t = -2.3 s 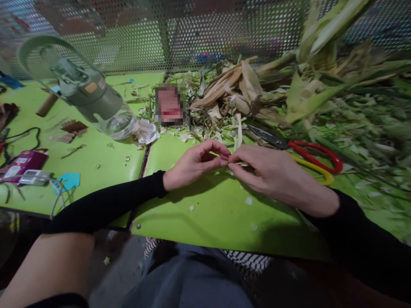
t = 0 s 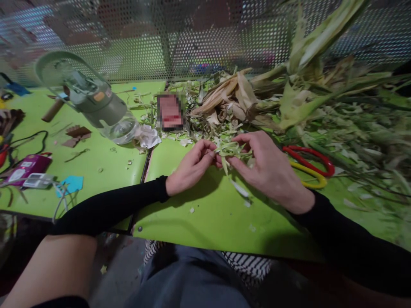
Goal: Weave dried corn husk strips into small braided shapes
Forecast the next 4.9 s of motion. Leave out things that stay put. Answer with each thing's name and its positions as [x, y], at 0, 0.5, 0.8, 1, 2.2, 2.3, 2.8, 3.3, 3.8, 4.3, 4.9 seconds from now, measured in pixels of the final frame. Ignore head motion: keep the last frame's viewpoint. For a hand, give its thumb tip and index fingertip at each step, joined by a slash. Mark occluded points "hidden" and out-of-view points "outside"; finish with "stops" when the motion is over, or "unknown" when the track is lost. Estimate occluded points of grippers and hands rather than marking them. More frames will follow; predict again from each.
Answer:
pale green braided corn husk strips: [226, 150] [231, 153] [223, 145] [224, 145] [242, 138] [245, 137] [248, 106] [245, 106] [242, 106] [240, 114] [246, 113]
left hand: [217, 150]/[216, 152] [238, 151]/[221, 160] [220, 144]/[214, 154] [216, 145]/[212, 156] [241, 140]/[235, 125] [245, 135]/[236, 112] [249, 102]/[244, 99] [248, 112]/[236, 107] [241, 106]/[230, 114] [241, 103]/[232, 108] [247, 94]/[254, 115]
right hand: [229, 155]/[230, 144] [231, 153]/[237, 145] [226, 152]/[231, 154] [232, 144]/[231, 151] [246, 134]/[245, 144] [247, 132]/[246, 142] [248, 103]/[252, 119] [246, 106]/[260, 121] [250, 102]/[252, 104] [242, 130]/[262, 144] [254, 99]/[233, 103]

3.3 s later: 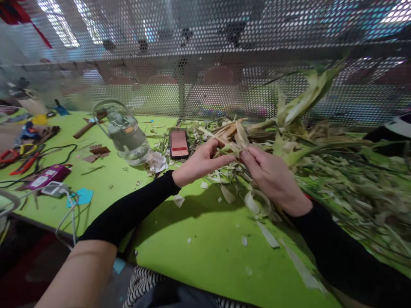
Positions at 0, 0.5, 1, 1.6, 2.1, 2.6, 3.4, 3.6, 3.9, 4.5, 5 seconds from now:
pale green braided corn husk strips: [236, 151] [235, 151] [232, 158] [237, 158] [242, 158] [249, 160] [240, 160] [239, 160] [239, 160] [234, 160] [240, 175]
left hand: [238, 157]/[230, 152] [233, 151]/[225, 156] [234, 149]/[227, 152] [237, 145]/[243, 160] [230, 136]/[238, 153] [244, 162]/[239, 165] [242, 161]/[237, 154] [245, 163]/[241, 160] [246, 160]/[240, 161] [231, 158]/[232, 160] [241, 177]/[234, 185]
right hand: [238, 151]/[249, 165] [240, 150]/[242, 150] [233, 170]/[250, 183] [242, 150]/[228, 148] [255, 146]/[241, 147] [264, 147]/[246, 141] [242, 149]/[232, 149] [242, 151]/[232, 152] [248, 147]/[238, 156] [235, 162]/[247, 178] [231, 160]/[236, 169]

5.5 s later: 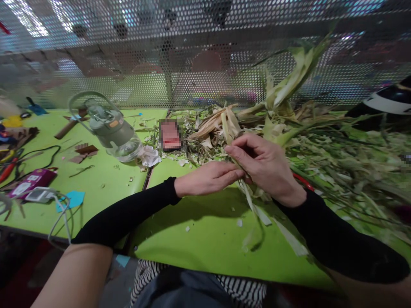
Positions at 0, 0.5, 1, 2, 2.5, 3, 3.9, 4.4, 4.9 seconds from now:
pale green braided corn husk strips: [239, 169] [232, 156] [231, 154] [227, 144] [228, 146] [229, 144] [225, 147] [227, 149] [226, 144]
left hand: [247, 171]/[237, 184] [231, 153]/[225, 163] [231, 147]/[232, 161] [226, 147]/[225, 139] [227, 144]/[221, 148] [231, 147]/[223, 156] [225, 149]/[229, 148] [225, 153]/[220, 156] [226, 146]/[228, 143]
right hand: [222, 144]/[231, 155] [229, 146]/[239, 157] [237, 140]/[255, 153] [226, 146]/[224, 142] [223, 149]/[227, 147] [230, 142]/[233, 151] [226, 141]/[233, 154] [226, 146]/[237, 158] [223, 142]/[236, 155]

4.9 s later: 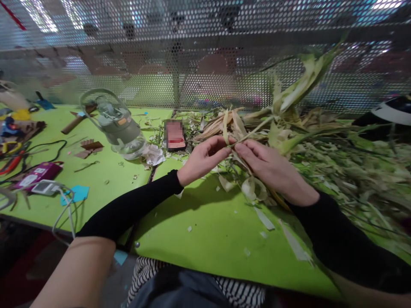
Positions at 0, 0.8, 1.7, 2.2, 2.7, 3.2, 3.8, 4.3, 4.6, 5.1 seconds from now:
pale green braided corn husk strips: [232, 147] [234, 152] [230, 147] [232, 153] [225, 150] [220, 150] [230, 162] [227, 163] [223, 140] [225, 145]
left hand: [233, 149]/[234, 146] [240, 155]/[233, 155] [229, 148]/[228, 150] [238, 153]/[234, 160] [225, 146]/[224, 152] [224, 150]/[224, 148] [244, 177]/[241, 179] [240, 166]/[236, 169] [219, 140]/[228, 137] [229, 143]/[231, 143]
right hand: [230, 144]/[242, 158] [234, 142]/[239, 150] [226, 147]/[232, 152] [229, 142]/[232, 153] [233, 141]/[241, 152] [217, 165]/[221, 175] [224, 151]/[224, 158] [225, 154]/[222, 157] [236, 150]/[226, 147] [224, 160]/[213, 161]

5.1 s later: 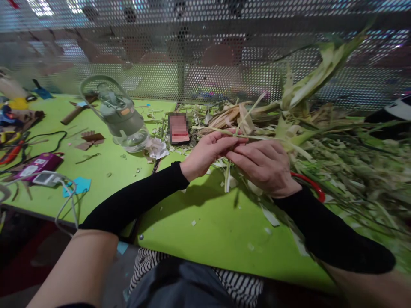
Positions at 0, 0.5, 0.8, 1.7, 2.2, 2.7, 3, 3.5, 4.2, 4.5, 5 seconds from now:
pale green braided corn husk strips: [234, 139] [240, 140] [233, 138] [233, 140] [235, 139] [237, 143] [229, 147] [234, 145] [236, 146] [234, 148] [235, 152]
left hand: [238, 138]/[240, 138] [242, 144]/[241, 142] [233, 139]/[229, 137] [235, 141]/[232, 145] [236, 140]/[234, 144] [240, 146]/[236, 150] [239, 156]/[238, 159] [249, 155]/[244, 160] [241, 140]/[246, 160] [247, 150]/[242, 165] [249, 163]/[239, 174]
right hand: [232, 155]/[220, 157] [246, 137]/[243, 139] [235, 144]/[235, 147] [236, 144]/[235, 141] [238, 143]/[237, 136] [240, 139]/[238, 142] [233, 148]/[231, 150] [238, 146]/[233, 147] [237, 148]/[232, 151] [235, 144]/[232, 149] [234, 145]/[233, 148]

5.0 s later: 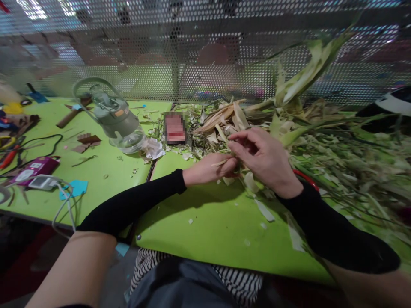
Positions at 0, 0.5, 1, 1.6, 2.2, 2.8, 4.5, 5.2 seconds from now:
pale green braided corn husk strips: [229, 149] [228, 150] [237, 149] [241, 152] [242, 151] [242, 156] [233, 140] [231, 144]
right hand: [228, 142]/[227, 145] [226, 146]/[228, 150] [238, 138]/[230, 140] [248, 151]/[248, 153] [252, 148]/[250, 152] [248, 151]/[250, 158] [241, 132]/[248, 147] [223, 138]/[229, 143]

